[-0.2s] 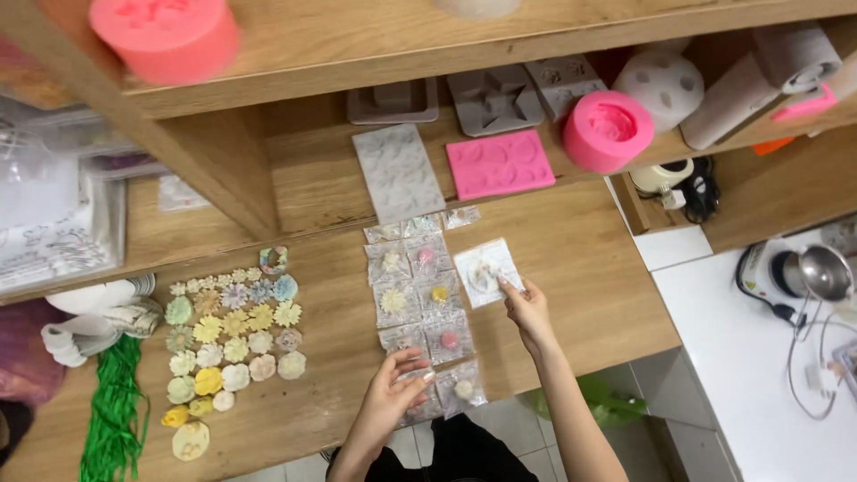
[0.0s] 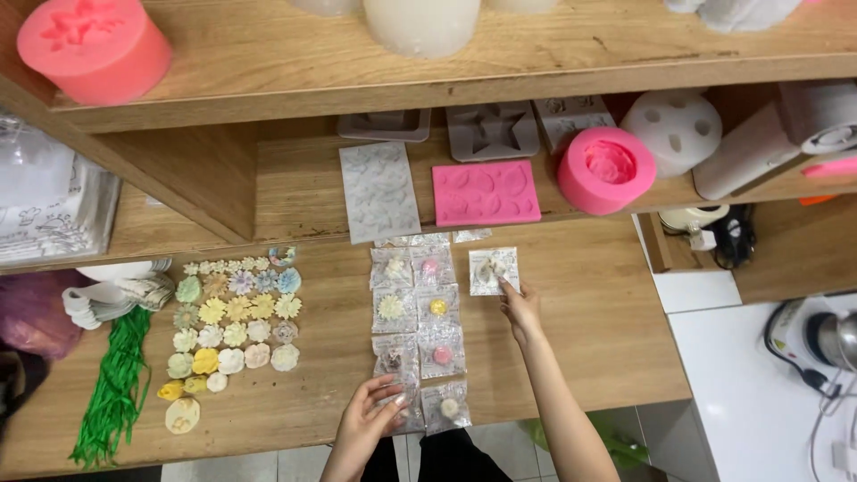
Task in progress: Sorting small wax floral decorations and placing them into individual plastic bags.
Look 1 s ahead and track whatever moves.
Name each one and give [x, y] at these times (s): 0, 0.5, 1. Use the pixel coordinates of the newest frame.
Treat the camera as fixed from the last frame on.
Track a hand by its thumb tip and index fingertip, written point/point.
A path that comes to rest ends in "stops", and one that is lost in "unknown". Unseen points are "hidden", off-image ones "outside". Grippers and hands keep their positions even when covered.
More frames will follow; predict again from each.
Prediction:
small plastic bag with wax flower: [493, 270] [470, 265] [472, 248]
left hand: [395, 404]/[391, 381] [369, 415]/[362, 399] [345, 389]/[335, 370]
right hand: [500, 282]/[500, 281] [481, 273]/[487, 271] [489, 263]/[507, 252]

